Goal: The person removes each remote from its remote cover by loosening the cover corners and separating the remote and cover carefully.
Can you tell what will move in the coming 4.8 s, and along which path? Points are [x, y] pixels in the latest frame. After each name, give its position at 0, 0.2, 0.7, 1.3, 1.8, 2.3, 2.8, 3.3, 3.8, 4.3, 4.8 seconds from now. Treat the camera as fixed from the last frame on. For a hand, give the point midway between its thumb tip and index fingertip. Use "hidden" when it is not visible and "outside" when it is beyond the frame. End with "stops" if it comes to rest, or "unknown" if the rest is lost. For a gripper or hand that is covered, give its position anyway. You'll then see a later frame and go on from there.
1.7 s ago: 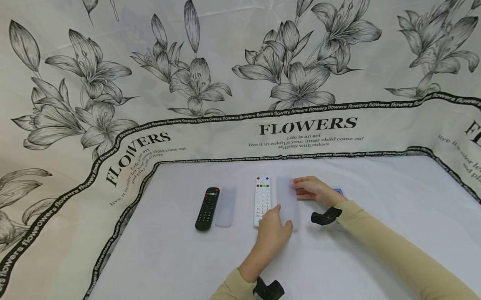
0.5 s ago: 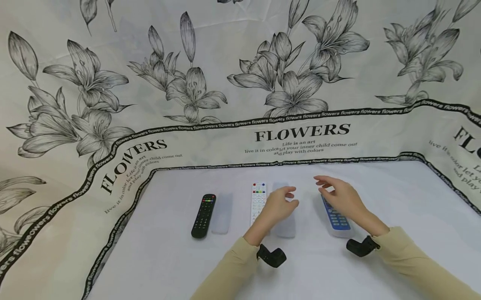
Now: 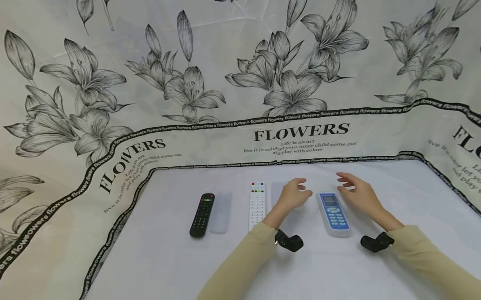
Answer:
blue and white remote: [334, 213] [334, 213] [334, 213] [336, 214] [336, 213] [336, 211] [335, 205] [338, 203] [339, 196] [336, 194] [335, 197]
translucent silicone remote cover: [334, 215] [334, 215] [334, 215] [334, 215] [334, 215] [334, 212] [333, 206] [335, 204] [336, 196] [334, 193] [332, 197]
left hand: [315, 185] [319, 186] [325, 195] [328, 201] [330, 202] [331, 202] [328, 200] [332, 201] [333, 195] [330, 193] [330, 194]
right hand: [344, 180] [346, 181] [345, 192] [345, 198] [345, 198] [344, 198] [344, 199] [347, 198] [347, 195] stops

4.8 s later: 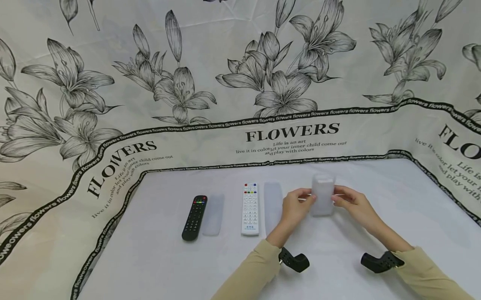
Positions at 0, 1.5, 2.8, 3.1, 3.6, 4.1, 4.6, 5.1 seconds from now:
blue and white remote: [323, 196] [323, 212] [323, 213] [323, 213] [323, 213] [323, 214] [322, 208] [320, 202]
translucent silicone remote cover: [323, 196] [323, 212] [323, 213] [323, 213] [323, 213] [323, 213] [322, 208] [320, 203]
left hand: [321, 193] [320, 213] [311, 194] [315, 192] [315, 191] [315, 190] [317, 184] [318, 179]
right hand: [338, 191] [335, 204] [330, 192] [328, 191] [328, 187] [328, 187] [331, 180] [335, 177]

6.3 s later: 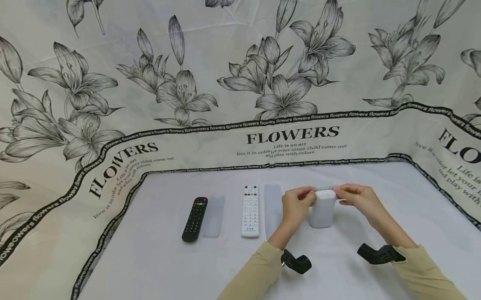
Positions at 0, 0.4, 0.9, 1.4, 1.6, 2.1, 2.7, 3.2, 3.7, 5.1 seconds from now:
left hand: [321, 190] [322, 189] [319, 190] [320, 196] [320, 196] [320, 198] [321, 200] [321, 201] [321, 203] [321, 209]
right hand: [338, 189] [341, 193] [340, 194] [339, 195] [339, 196] [337, 197] [338, 199] [337, 201] [338, 203] [337, 210]

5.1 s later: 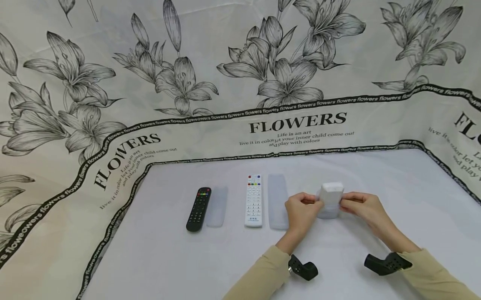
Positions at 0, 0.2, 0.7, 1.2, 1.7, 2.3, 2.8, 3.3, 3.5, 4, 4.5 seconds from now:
blue and white remote: [330, 198] [330, 199] [329, 198] [331, 200] [331, 201] [332, 203] [333, 204] [335, 206] [338, 213] [340, 214] [343, 214]
left hand: [326, 200] [325, 201] [324, 202] [325, 204] [324, 204] [325, 206] [325, 206] [326, 206] [329, 210] [329, 211] [331, 207]
right hand: [343, 200] [342, 201] [341, 203] [342, 205] [344, 206] [345, 206] [349, 208] [347, 207] [350, 210] [348, 211] [349, 204]

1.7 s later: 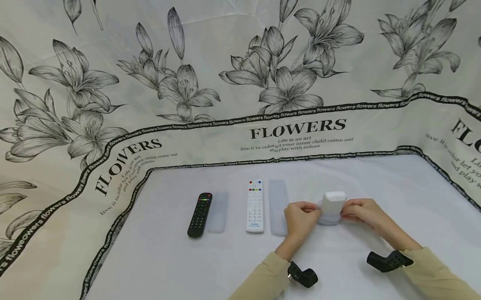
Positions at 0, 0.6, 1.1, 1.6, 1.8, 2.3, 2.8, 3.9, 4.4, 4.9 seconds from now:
blue and white remote: [332, 206] [333, 208] [334, 209] [336, 211] [339, 218] [341, 219] [344, 219] [332, 211] stops
translucent silicone remote cover: [329, 217] [329, 217] [330, 218] [330, 219] [332, 213] [332, 213] [335, 209] [331, 197] stops
left hand: [325, 209] [326, 211] [326, 211] [327, 211] [330, 215] [330, 216] [332, 212] [331, 205] [336, 207] [336, 208]
right hand: [345, 211] [346, 211] [350, 213] [347, 212] [351, 215] [349, 216] [349, 209] [349, 196] [349, 194] [345, 184]

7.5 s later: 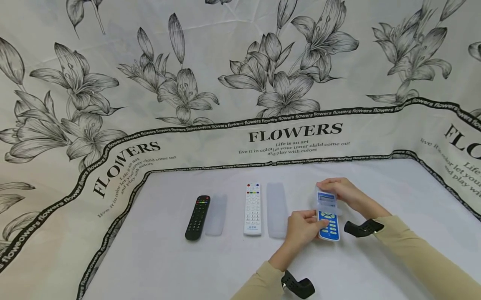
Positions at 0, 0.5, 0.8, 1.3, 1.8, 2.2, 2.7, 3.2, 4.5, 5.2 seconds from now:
blue and white remote: [328, 217] [327, 216] [326, 215] [319, 207] [320, 209] [324, 212] [322, 211] [322, 212] [326, 215] [321, 209]
translucent silicone remote cover: [326, 200] [326, 200] [325, 200] [316, 193] [318, 194] [321, 196] [319, 196] [320, 195] [325, 184] [318, 179]
left hand: [330, 216] [329, 216] [329, 215] [323, 207] [324, 209] [326, 213] [324, 211] [324, 212] [328, 215] [325, 211]
right hand: [322, 186] [323, 184] [322, 184] [324, 185] [330, 186] [330, 183] [324, 181] [316, 180] [321, 169] [328, 179]

